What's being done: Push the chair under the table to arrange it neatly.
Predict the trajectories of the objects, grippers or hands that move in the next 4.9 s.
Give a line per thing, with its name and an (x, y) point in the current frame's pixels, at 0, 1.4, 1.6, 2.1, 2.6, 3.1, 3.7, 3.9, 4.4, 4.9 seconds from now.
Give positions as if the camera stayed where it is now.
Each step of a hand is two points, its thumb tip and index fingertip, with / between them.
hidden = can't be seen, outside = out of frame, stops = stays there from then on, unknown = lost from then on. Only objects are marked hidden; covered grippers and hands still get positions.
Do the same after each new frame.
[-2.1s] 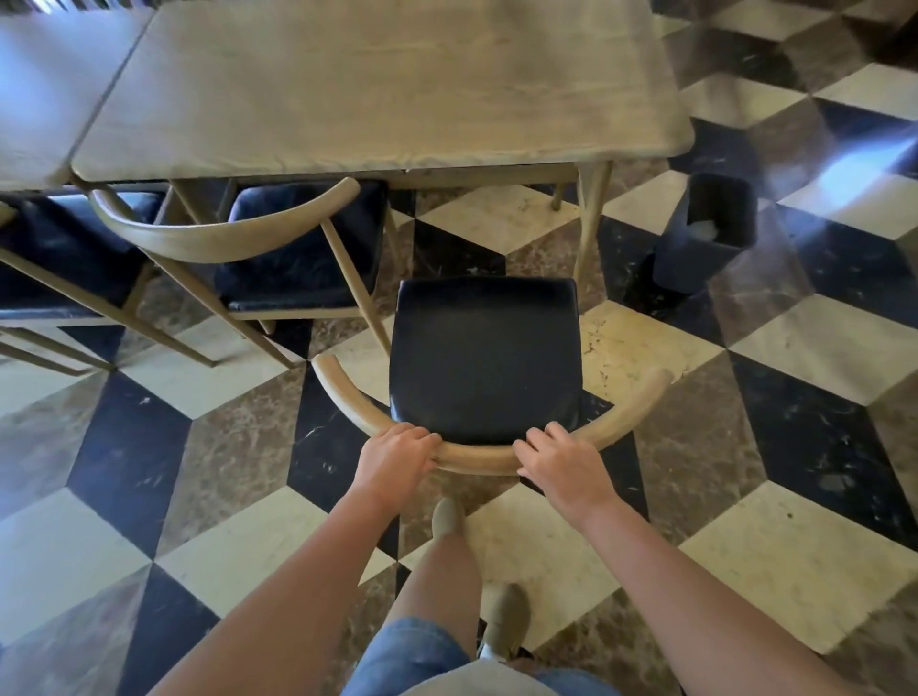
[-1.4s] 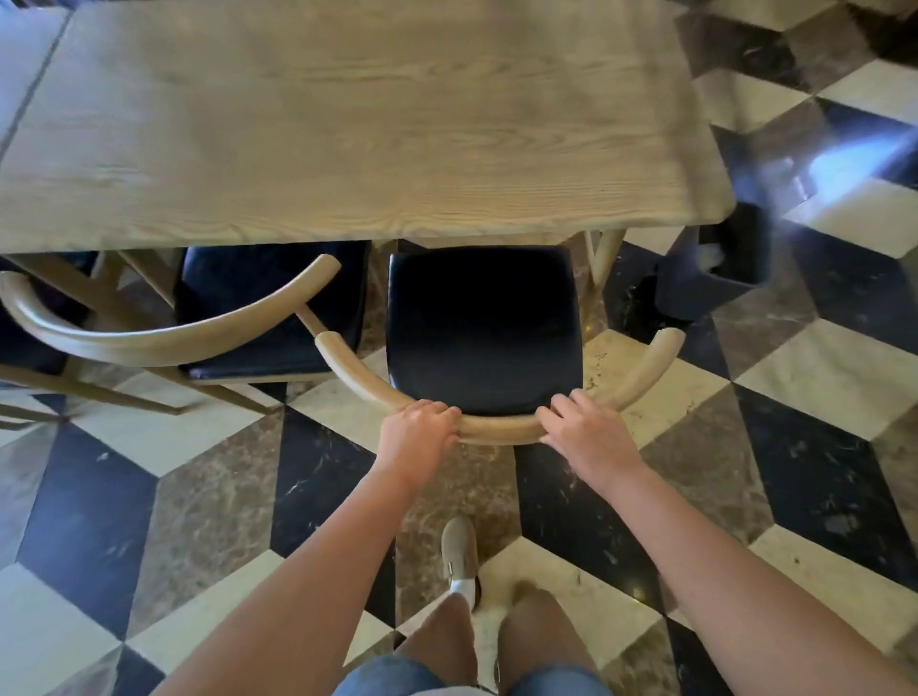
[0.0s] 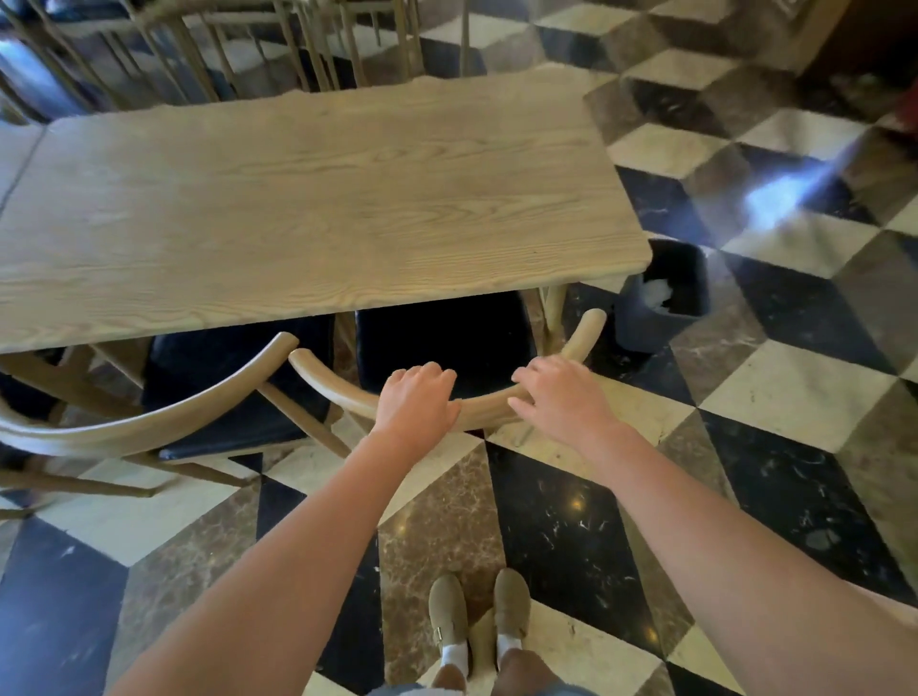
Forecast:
wooden chair with black seat: (445, 352) outside stops
left hand: (460, 392)/(451, 368) outside outside outside outside outside outside outside outside outside
right hand: (508, 394)/(514, 374) outside outside outside outside outside outside outside outside outside

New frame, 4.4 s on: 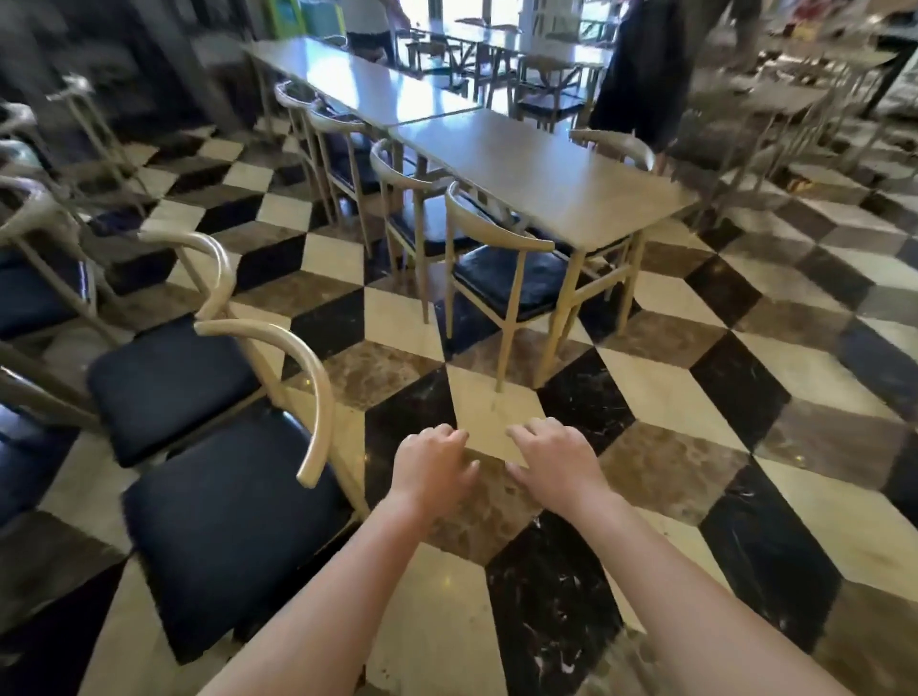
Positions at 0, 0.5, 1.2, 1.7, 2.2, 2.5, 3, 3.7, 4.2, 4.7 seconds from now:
wooden chair with black seat: (237, 514) (237, 514) (237, 514) (237, 514) (249, 482) (237, 489) (175, 537) (82, 608) (80, 622) (46, 630)
left hand: (483, 454)/(468, 436) (402, 324)/(386, 326) (299, 331)/(281, 343) (312, 351)/(290, 364) (332, 369)/(318, 379) (319, 372)/(304, 384) (253, 424)/(233, 436) (110, 497)/(81, 515) (78, 516)/(47, 535) (54, 467)/(10, 492)
right hand: (499, 456)/(504, 423) (415, 314)/(407, 297) (305, 314)/(279, 311) (303, 337)/(276, 347) (316, 345)/(304, 351) (299, 348)/(287, 356) (234, 387)/(214, 402) (99, 454)/(70, 472) (80, 472)/(54, 484) (55, 442)/(14, 462)

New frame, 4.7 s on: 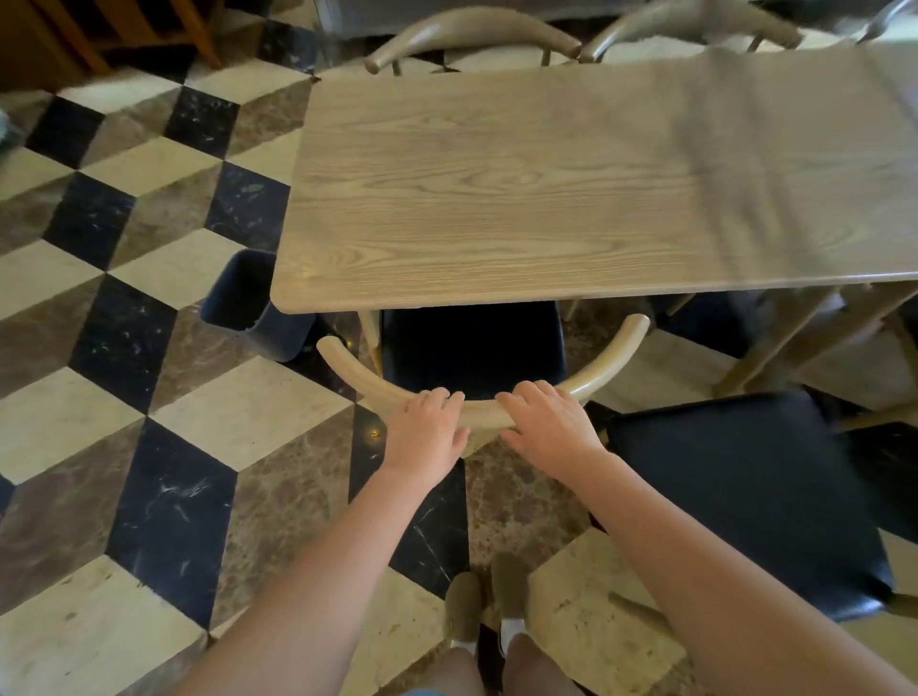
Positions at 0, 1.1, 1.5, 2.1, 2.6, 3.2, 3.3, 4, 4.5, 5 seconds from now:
wooden chair with black seat: (473, 356) (492, 365) stops
wooden chair with black seat: (753, 495) (753, 495) (753, 495) (756, 519) (747, 508) (729, 478) (723, 467) (699, 396) (694, 363) (689, 363)
left hand: (468, 422)/(460, 384) outside outside outside outside outside outside (906, 513)/(887, 483) (878, 418)/(859, 396) (845, 410)/(831, 387)
right hand: (501, 427)/(496, 387) outside outside outside outside outside outside outside outside outside/(916, 389)

